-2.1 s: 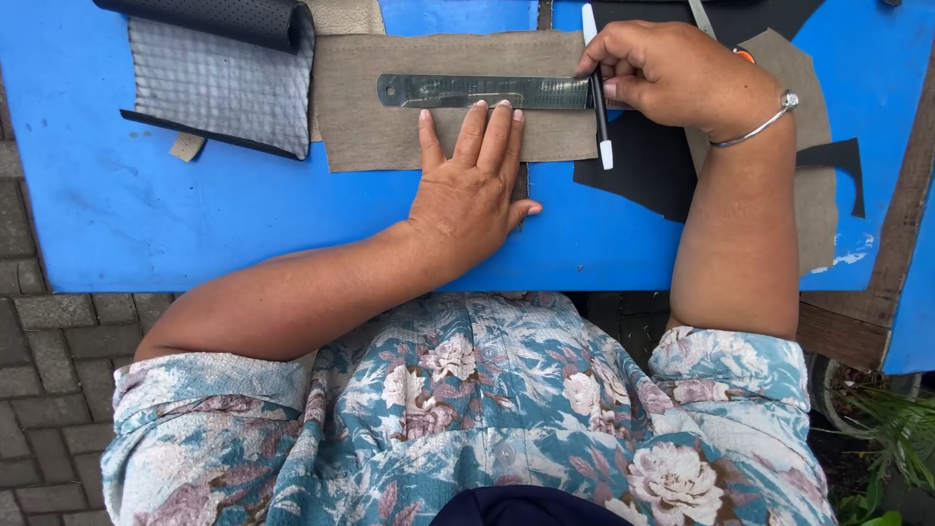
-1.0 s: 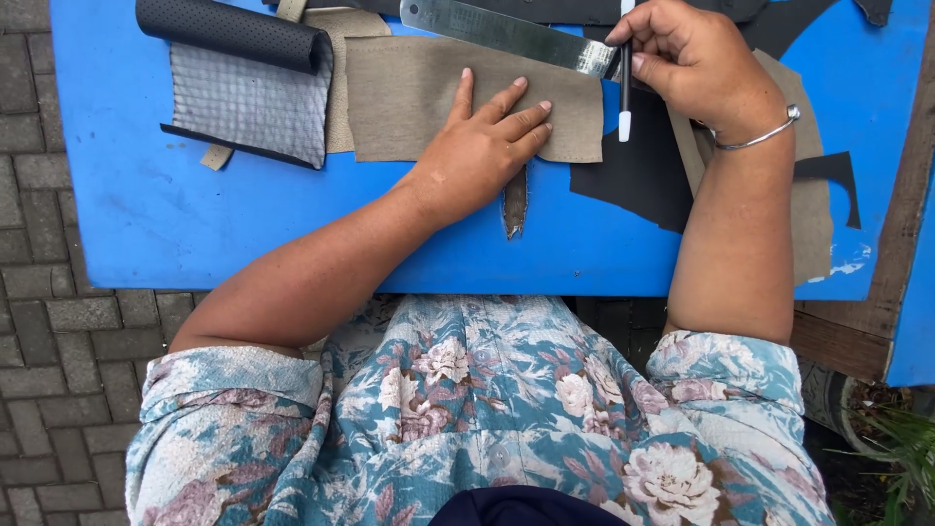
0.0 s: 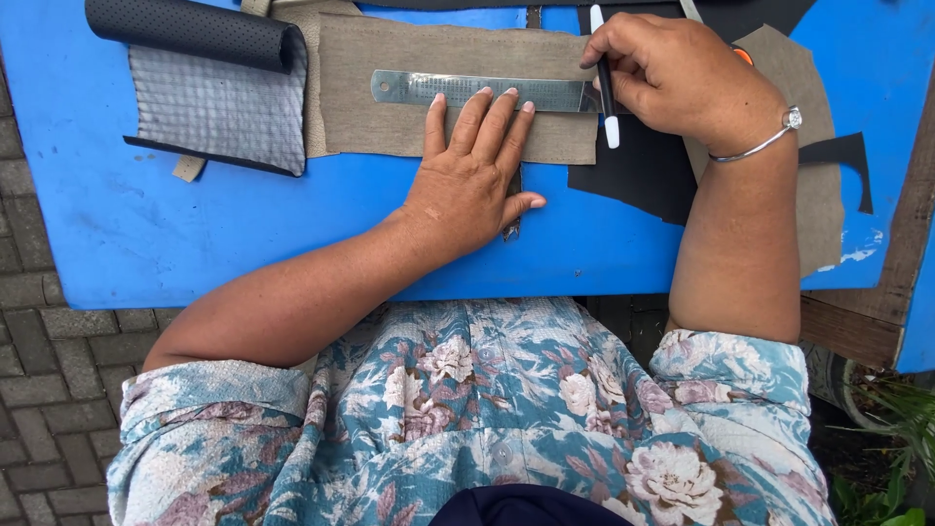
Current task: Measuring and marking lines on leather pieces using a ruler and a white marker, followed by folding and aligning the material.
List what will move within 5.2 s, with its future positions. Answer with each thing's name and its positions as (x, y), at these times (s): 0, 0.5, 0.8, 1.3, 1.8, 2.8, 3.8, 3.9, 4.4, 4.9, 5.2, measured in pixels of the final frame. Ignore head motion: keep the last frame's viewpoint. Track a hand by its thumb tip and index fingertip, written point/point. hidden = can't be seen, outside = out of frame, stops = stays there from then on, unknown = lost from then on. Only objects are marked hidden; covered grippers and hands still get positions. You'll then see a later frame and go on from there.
steel ruler: (548, 95) (549, 92) (548, 87) (544, 91) (541, 90) (542, 92) (543, 92) (542, 92) (533, 90) (495, 109) (496, 112)
black marker with white ends: (603, 77) (555, 51) (553, 43) (632, 70) (629, 74) (550, 57) (676, 31) (678, 36) (638, 65) (606, 82) (604, 82)
left hand: (545, 201)/(530, 110) (526, 171)/(530, 105) (524, 166)/(532, 100) (518, 152)/(528, 104) (535, 162)/(528, 99) (545, 190)/(527, 105) (545, 192)/(527, 105) (545, 191)/(527, 105) (544, 193)/(524, 103) (541, 203)/(520, 112) (537, 210)/(517, 121)
right hand: (613, 72)/(588, 54) (519, 59)/(510, 44) (519, 49)/(510, 37) (625, 110)/(614, 52) (639, 102)/(608, 54) (520, 58)/(495, 57) (641, 39)/(630, 49) (645, 42)/(635, 48) (637, 98)/(616, 56) (600, 114)/(578, 73) (606, 118)/(581, 78)

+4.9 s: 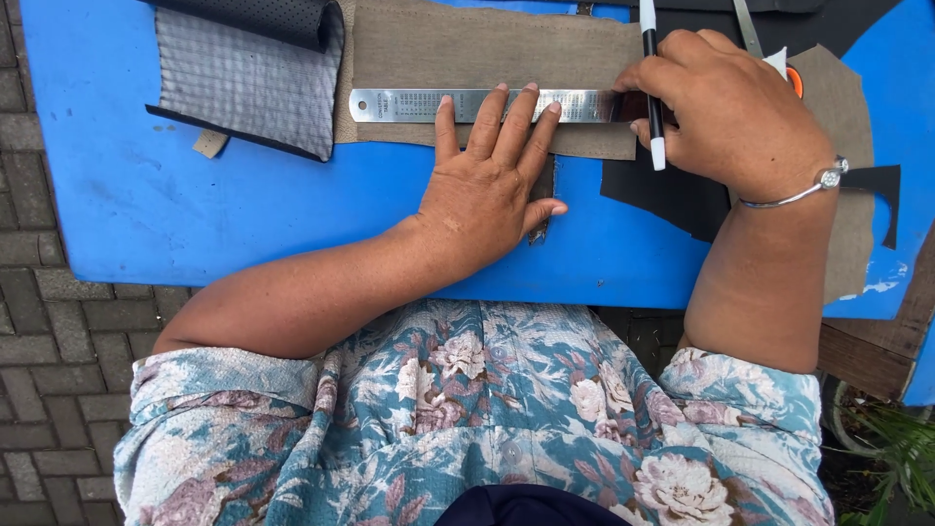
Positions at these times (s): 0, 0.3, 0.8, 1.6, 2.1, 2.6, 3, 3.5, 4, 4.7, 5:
steel ruler: (532, 105) (532, 109) (528, 115) (521, 117) (526, 118) (526, 119) (522, 115) (554, 115) (596, 116) stops
black marker with white ends: (652, 88) (648, 86) (652, 87) (410, 71) (528, 85) (582, 96) (602, 98) (639, 98) (672, 96) (602, 92) (607, 98)
left hand: (569, 207)/(558, 111) (563, 213)/(553, 120) (559, 217)/(550, 125) (553, 220)/(550, 137) (554, 223)/(546, 130) (554, 224)/(547, 128) (549, 219)/(545, 129) (559, 239)/(574, 151) (561, 230)/(558, 133) (563, 230)/(550, 131) (567, 226)/(550, 126)
right hand: (640, 121)/(623, 76) (646, 124)/(625, 80) (632, 136)/(626, 75) (380, 74)/(376, 70) (499, 83)/(492, 84) (549, 88)/(545, 94) (595, 131)/(586, 99) (624, 132)/(623, 99) (659, 131)/(649, 91) (572, 91)/(558, 79) (578, 89)/(563, 86)

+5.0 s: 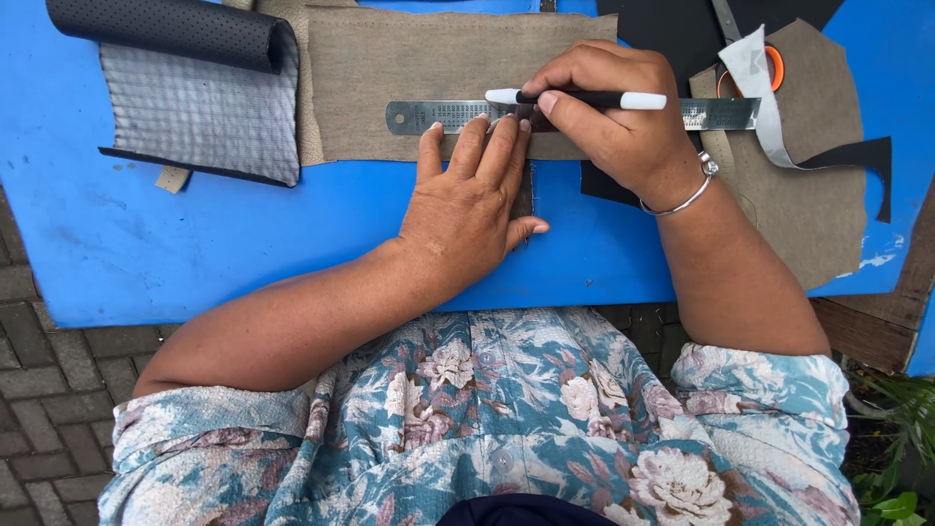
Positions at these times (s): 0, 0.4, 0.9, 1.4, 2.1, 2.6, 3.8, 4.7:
steel ruler: (571, 115) (570, 115) (570, 116) (568, 115) (567, 116) (501, 140) stops
black marker with white ends: (576, 98) (659, 83) (607, 97) (679, 77) (661, 81) (595, 106) (450, 117) (537, 110)
left hand: (550, 227)/(523, 126) (549, 222)/(526, 125) (549, 223)/(526, 124) (546, 222)/(527, 127) (543, 221)/(522, 128) (549, 233)/(532, 131) (544, 247)/(530, 156) (539, 249)/(520, 151)
right hand: (544, 92)/(529, 88) (630, 70)/(621, 75) (569, 88)/(557, 82) (650, 71)/(631, 75) (653, 128)/(640, 84) (585, 154)/(572, 117) (427, 121)/(413, 108) (512, 110)/(508, 111)

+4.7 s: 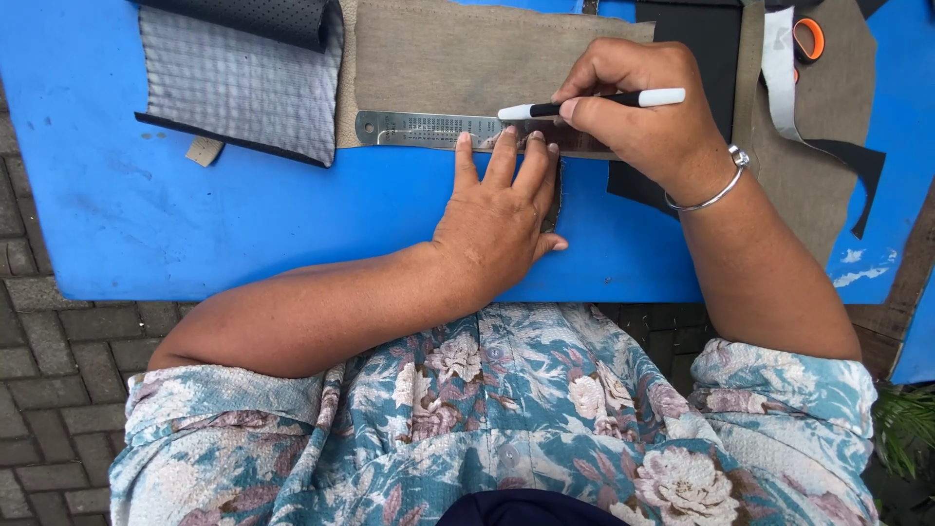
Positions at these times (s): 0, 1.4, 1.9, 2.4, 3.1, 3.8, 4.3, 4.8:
steel ruler: (538, 137) (600, 137) (593, 139) (596, 138) (606, 140) (562, 63) (547, 19) (546, 38)
black marker with white ends: (592, 104) (639, 122) (629, 115) (717, 117) (694, 117) (666, 35) (662, 24) (645, 42)
left hand: (567, 244)/(556, 146) (553, 222)/(555, 135) (567, 239)/(558, 142) (564, 233)/(557, 143) (506, 136)/(523, 100) (459, 53)/(470, 45) (422, 32)/(443, 28) (431, 45)/(438, 34)
right hand: (567, 102)/(562, 103) (638, 154)/(628, 130) (605, 105)/(579, 106) (697, 101)/(665, 109) (662, 155)/(665, 115) (626, 73)/(639, 34) (663, 17)/(639, 21) (638, 46)/(620, 38)

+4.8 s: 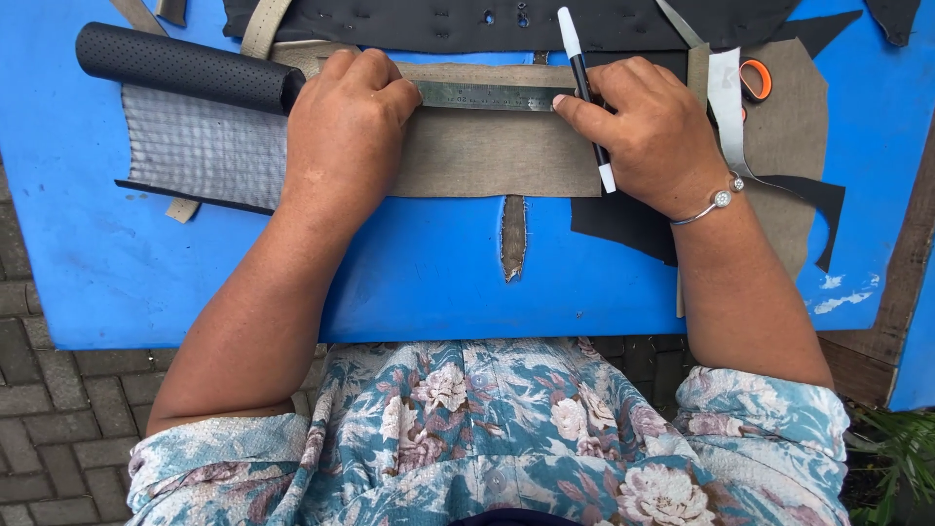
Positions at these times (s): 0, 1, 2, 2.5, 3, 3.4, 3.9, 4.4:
black marker with white ends: (587, 99) (593, 96) (673, 56) (382, 53) (418, 57) (545, 65) (677, 66) (711, 74)
left hand: (394, 107)/(399, 97) (507, 200)/(477, 112) (502, 199)/(485, 109) stops
right hand: (581, 102)/(563, 97) (597, 107)/(568, 88) (644, 48)/(635, 13) (359, 62)/(340, 49) (398, 65)/(383, 61) (523, 67)/(508, 60) (649, 62)/(640, 63) (680, 74)/(668, 68)

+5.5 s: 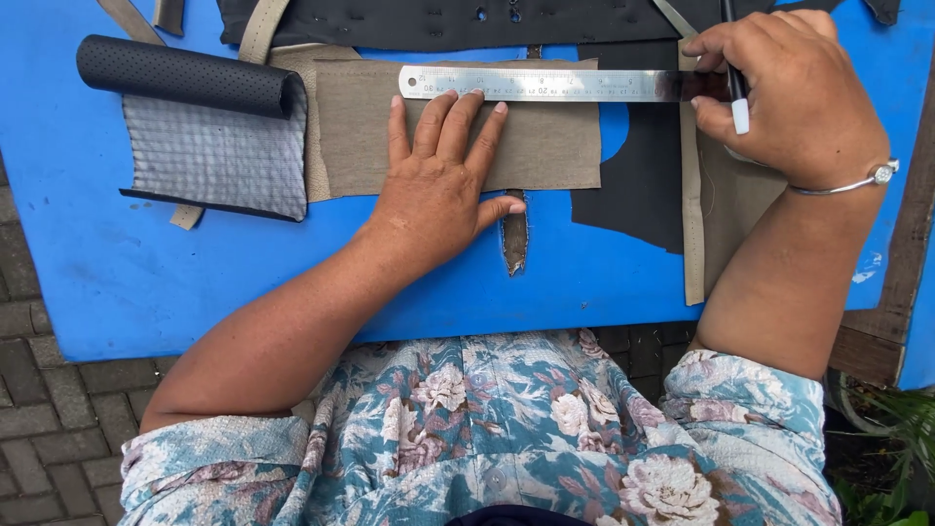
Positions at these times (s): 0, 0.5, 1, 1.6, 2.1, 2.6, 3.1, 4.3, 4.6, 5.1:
steel ruler: (576, 85) (602, 90) (599, 92) (598, 94) (599, 92) (577, 94) (484, 115) stops
black marker with white ends: (733, 61) (738, 52) (582, 68) (587, 57) (717, 58) (665, 76) (589, 98) (428, 84) (358, 97) (485, 92)
left hand: (525, 206)/(501, 108) (537, 216)/(518, 117) (537, 216)/(516, 117) (542, 208)/(516, 114) (539, 206)/(514, 114) (538, 213)/(514, 115) (525, 212)/(479, 108) (514, 220)/(482, 125) stops
right hand: (697, 105)/(693, 49) (709, 54)/outside (559, 72)/(547, 52) (563, 57)/(551, 59) (691, 50)/(680, 52) (653, 107)/(636, 71) (572, 126)/(559, 100) (404, 90)/(399, 79) (336, 104)/(334, 94) (462, 93)/(461, 90)

